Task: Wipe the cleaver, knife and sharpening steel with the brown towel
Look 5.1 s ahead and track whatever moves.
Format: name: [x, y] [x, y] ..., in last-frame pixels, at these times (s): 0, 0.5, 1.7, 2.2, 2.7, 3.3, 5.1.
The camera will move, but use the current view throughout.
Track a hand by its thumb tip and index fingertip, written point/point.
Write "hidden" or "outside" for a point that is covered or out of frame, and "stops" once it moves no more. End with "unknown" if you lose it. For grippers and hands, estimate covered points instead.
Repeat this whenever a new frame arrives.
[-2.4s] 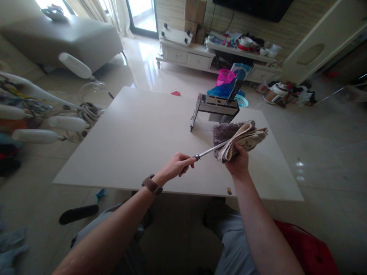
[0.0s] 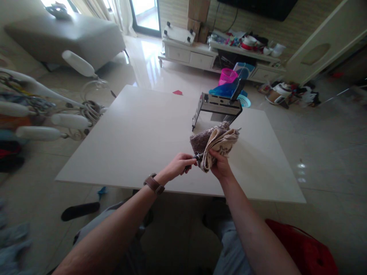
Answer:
sharpening steel with black handle: [200, 157] [205, 154] [206, 151] [201, 156] [208, 156] stops
brown and beige towel: [214, 144] [226, 141] [233, 140] [215, 144] [238, 141] [245, 142] [238, 141]
right hand: [208, 150]/[211, 146] [218, 144]/[223, 140] [232, 145]/[234, 139] [211, 148]/[215, 143] [234, 142]/[236, 138] [240, 141]/[243, 138] [233, 142]/[236, 138]

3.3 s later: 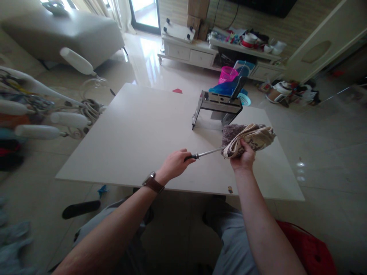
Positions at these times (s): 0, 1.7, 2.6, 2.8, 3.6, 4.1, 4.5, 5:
sharpening steel with black handle: [208, 153] [209, 152] [206, 152] [201, 155] [199, 158] [199, 154] [196, 155] [206, 153]
brown and beige towel: [245, 140] [239, 139] [220, 141] [216, 142] [215, 148] [216, 144] [212, 144] [226, 145]

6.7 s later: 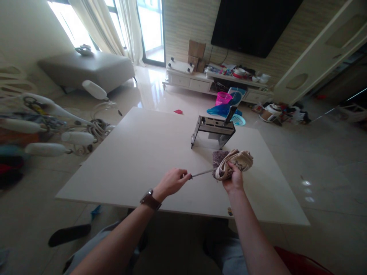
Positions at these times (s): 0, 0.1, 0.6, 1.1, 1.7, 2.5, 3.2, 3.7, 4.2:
brown and beige towel: [231, 163] [231, 164] [229, 164] [227, 163] [225, 164] [225, 164] [224, 163] [220, 162] [219, 164]
right hand: [227, 162]/[230, 158] [228, 163]/[230, 159] [226, 163]/[228, 159] [224, 163]/[226, 159] [223, 163]/[224, 159] [222, 163]/[223, 159] [221, 163]/[222, 160] [219, 161]/[218, 157] [218, 164]/[220, 160]

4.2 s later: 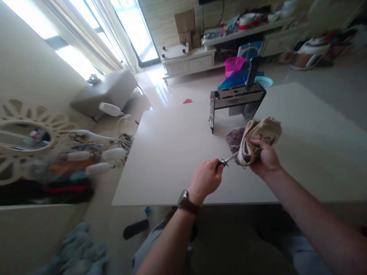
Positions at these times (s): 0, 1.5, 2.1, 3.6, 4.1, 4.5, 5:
sharpening steel with black handle: [232, 157] [229, 155] [230, 157] [251, 180] [250, 166] [252, 178] [244, 172]
brown and beige towel: [253, 140] [243, 141] [244, 144] [283, 157] [285, 143] [296, 151] [305, 142]
left hand: [223, 166]/[222, 172] [224, 162]/[224, 164] [224, 162]/[225, 167] [237, 190]/[232, 196] [236, 174]/[232, 179] [236, 187]/[231, 192] [226, 180]/[220, 189]
right hand: [252, 141]/[253, 133] [244, 141]/[239, 136] [239, 143]/[238, 140] [278, 159]/[279, 152] [283, 144]/[283, 137] [294, 151]/[292, 145] [303, 143]/[301, 136]

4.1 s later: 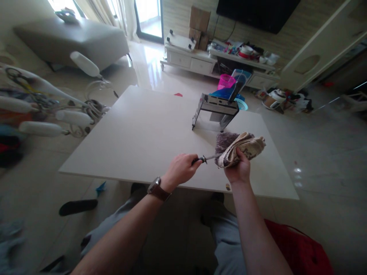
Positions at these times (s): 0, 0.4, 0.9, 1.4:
sharpening steel with black handle: [213, 157] [211, 165] [207, 161] [207, 161]
brown and beige towel: [238, 148] [242, 154] [248, 150] [234, 151]
left hand: [201, 161]/[197, 165] [198, 169]/[194, 174] [193, 163]/[186, 171] [195, 161]/[192, 175]
right hand: [237, 148]/[238, 143] [241, 155]/[241, 150] [247, 150]/[247, 146] [236, 153]/[234, 148]

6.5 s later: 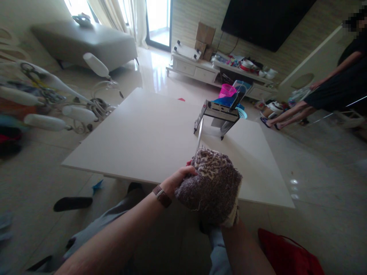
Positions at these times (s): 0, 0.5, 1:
sharpening steel with black handle: [199, 141] [216, 143] [230, 145]
brown and beige towel: [212, 186] [215, 192] [180, 149]
left hand: [198, 174]/[202, 166] [200, 179]/[208, 175] [169, 147]/[178, 141]

